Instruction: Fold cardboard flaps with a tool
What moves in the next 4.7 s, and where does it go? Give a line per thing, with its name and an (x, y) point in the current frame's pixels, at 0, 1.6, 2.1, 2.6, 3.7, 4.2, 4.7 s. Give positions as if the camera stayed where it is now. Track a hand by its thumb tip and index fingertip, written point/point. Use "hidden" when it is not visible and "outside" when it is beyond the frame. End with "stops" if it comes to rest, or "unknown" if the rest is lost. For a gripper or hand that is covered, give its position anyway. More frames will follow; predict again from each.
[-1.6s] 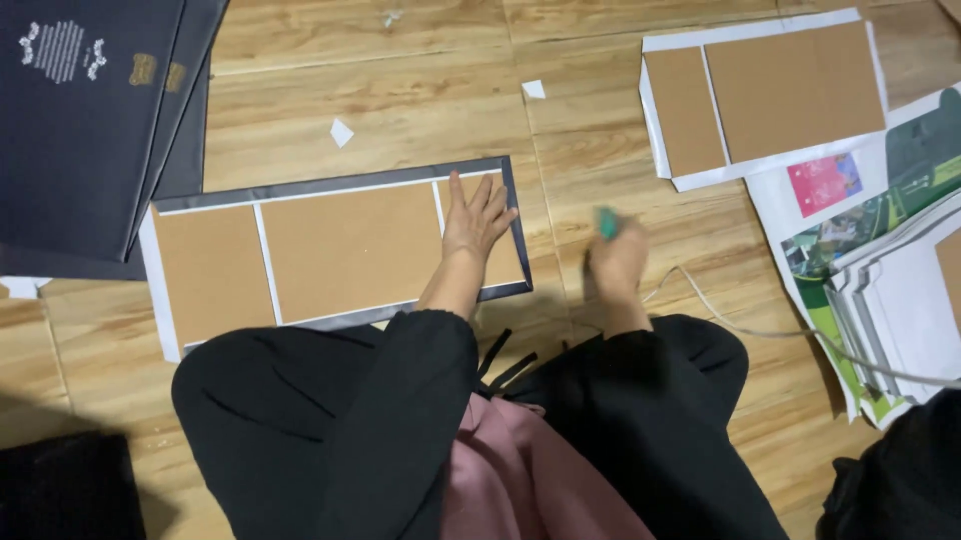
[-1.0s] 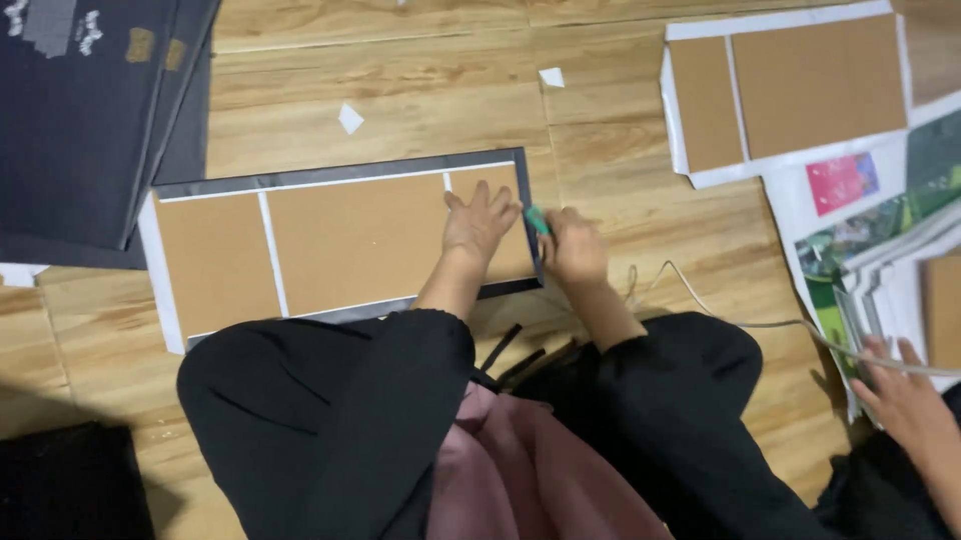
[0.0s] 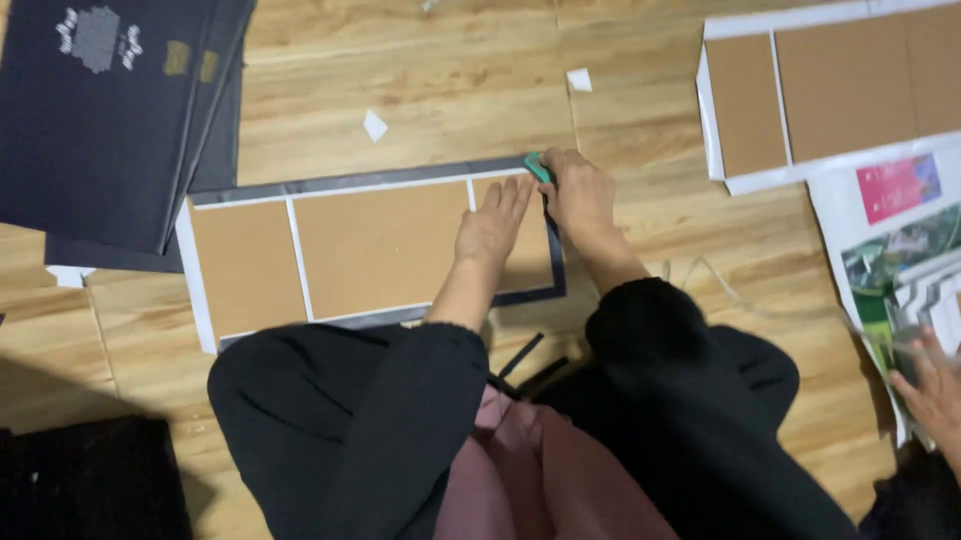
cardboard cover with dark paper backing: (375, 249) (360, 22) (404, 232) (372, 254) (372, 253) (367, 260) (362, 251)
small green tool: (538, 168) hidden (646, 266) (646, 266) (549, 201) (543, 294) (533, 157)
left hand: (500, 215)/(524, 180) outside (453, 281)/(430, 218) (506, 260)/(532, 224) (499, 246)/(531, 220) stops
right hand: (541, 189)/(544, 166) (797, 235)/(662, 184) (553, 259)/(573, 226) (541, 274)/(548, 232) (548, 212)/(555, 201) (543, 305)/(552, 292) (534, 168)/(544, 149)

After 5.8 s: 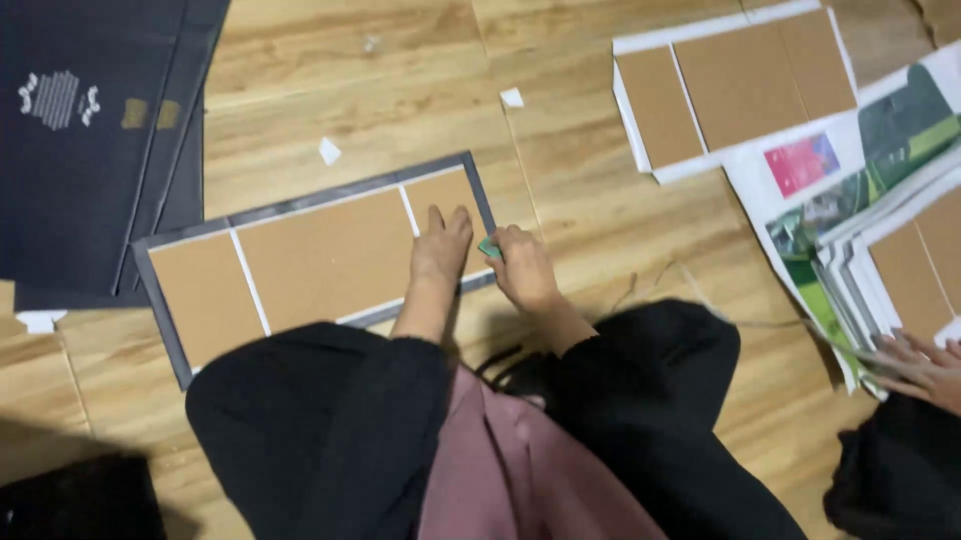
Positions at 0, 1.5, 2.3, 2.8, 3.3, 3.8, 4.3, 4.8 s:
cardboard cover with dark paper backing: (326, 264) (15, 62) (9, 93) stops
cardboard cover with white flaps: (733, 89) (737, 71) (740, 71) (729, 58) (570, 134) (407, 172) (402, 160) (391, 153)
small green tool: (491, 251) (580, 278) stops
left hand: (435, 252)/(463, 219) (90, 333)/(53, 307) (256, 278)/(228, 239) (253, 273)/(223, 232) (254, 288)/(217, 244) (420, 295)/(428, 251) (437, 218)/(476, 175) (430, 224)/(471, 161)
right hand: (485, 261)/(492, 248) (671, 129)/(713, 178) (711, 152)/(697, 137) (677, 123)/(677, 127) (500, 222)/(509, 212) (496, 248)/(489, 219) (492, 263)/(515, 237) (498, 245)/(497, 200)

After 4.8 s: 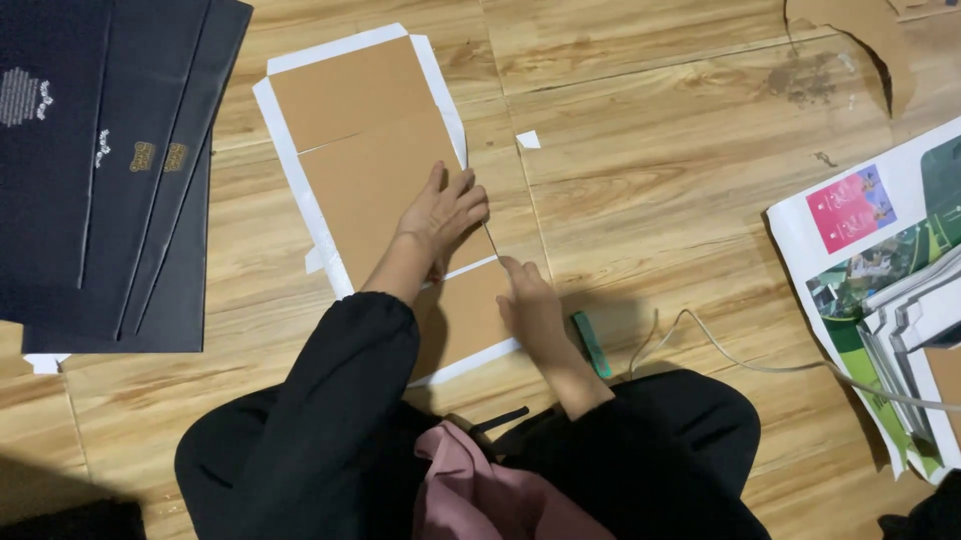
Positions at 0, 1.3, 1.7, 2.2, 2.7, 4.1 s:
cardboard cover with white flaps: (393, 207) (375, 217) (373, 215) (371, 213) (373, 213) (367, 222)
small green tool: (592, 345) (592, 345) (534, 286) (488, 287) (476, 242) (453, 158)
left hand: (434, 274)/(479, 211) (442, 318)/(470, 231) (440, 319)/(462, 235) (436, 318)/(460, 234) (430, 314)/(463, 233) (434, 259)/(454, 247)
right hand: (503, 302)/(502, 257) (494, 320)/(495, 269) (526, 275)/(540, 248) (491, 296)/(494, 275) (484, 252)/(487, 234) (464, 171)/(471, 155)

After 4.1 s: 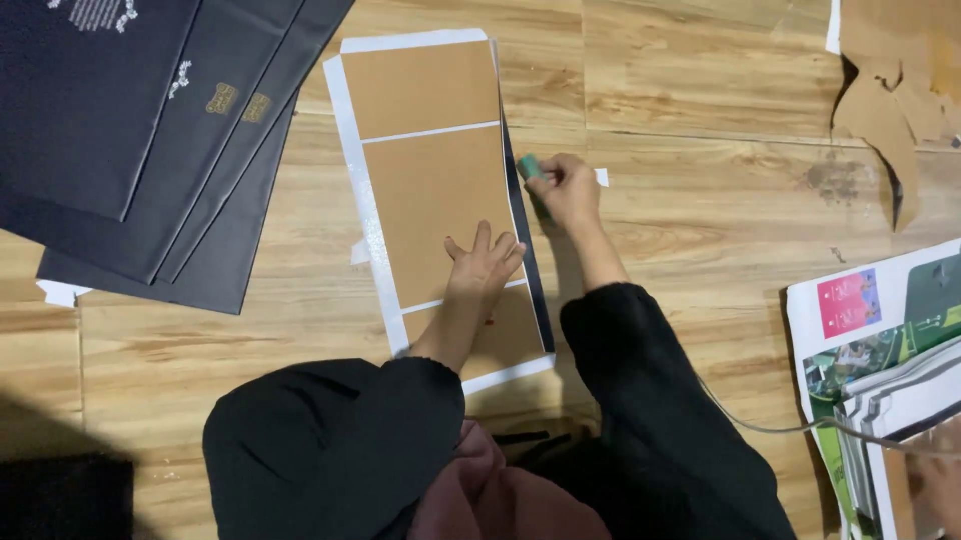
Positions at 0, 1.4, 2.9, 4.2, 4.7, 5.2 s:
cardboard cover with white flaps: (440, 213) (440, 220) (491, 274) (485, 276) stops
small green tool: (530, 170) (580, 289) (547, 202) (473, 139) (461, 112) (513, 173)
left hand: (497, 264)/(519, 256) (507, 313)/(510, 238) (516, 279)/(513, 194) (506, 228)/(507, 199) (497, 223)/(508, 197) (483, 223)/(473, 194)
right hand: (530, 183)/(541, 169) (577, 300)/(590, 289) (543, 214)/(549, 198) (479, 158)/(484, 140) (468, 128)/(472, 111) (514, 184)/(519, 168)

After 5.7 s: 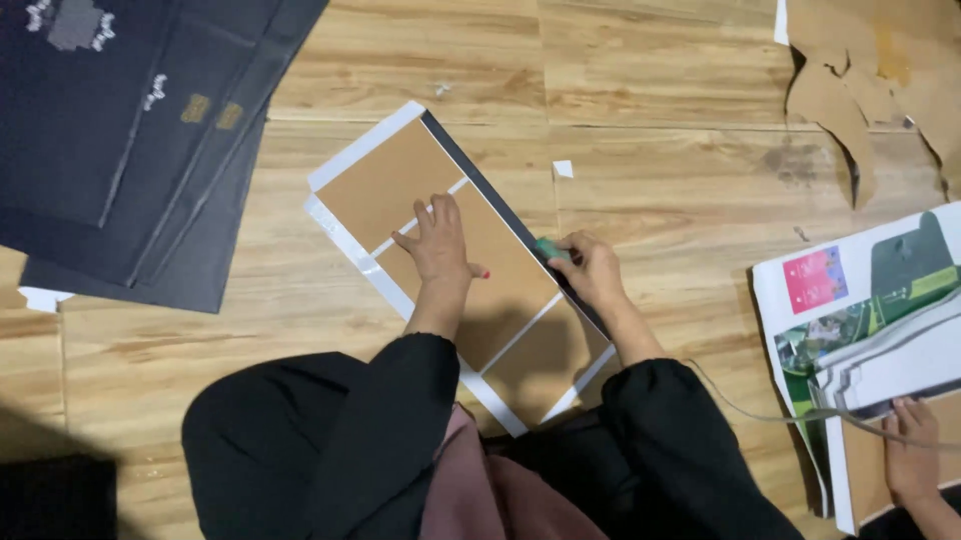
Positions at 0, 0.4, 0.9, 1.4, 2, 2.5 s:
cardboard cover with white flaps: (463, 270) (465, 265) (433, 264) (555, 194) (418, 234) (416, 232)
small green tool: (551, 251) (587, 314) (686, 262) (649, 287) (552, 291) (546, 311)
left hand: (478, 276)/(446, 199) (519, 246)/(543, 209) (547, 262)/(549, 268) (532, 20)/outside (466, 245)/(497, 221) (478, 234)/(491, 232)
right hand: (551, 264)/(559, 248) (589, 327)/(588, 306) (678, 267)/(697, 261) (676, 260)/(635, 254) (535, 319)/(550, 284) (540, 320)/(532, 285)

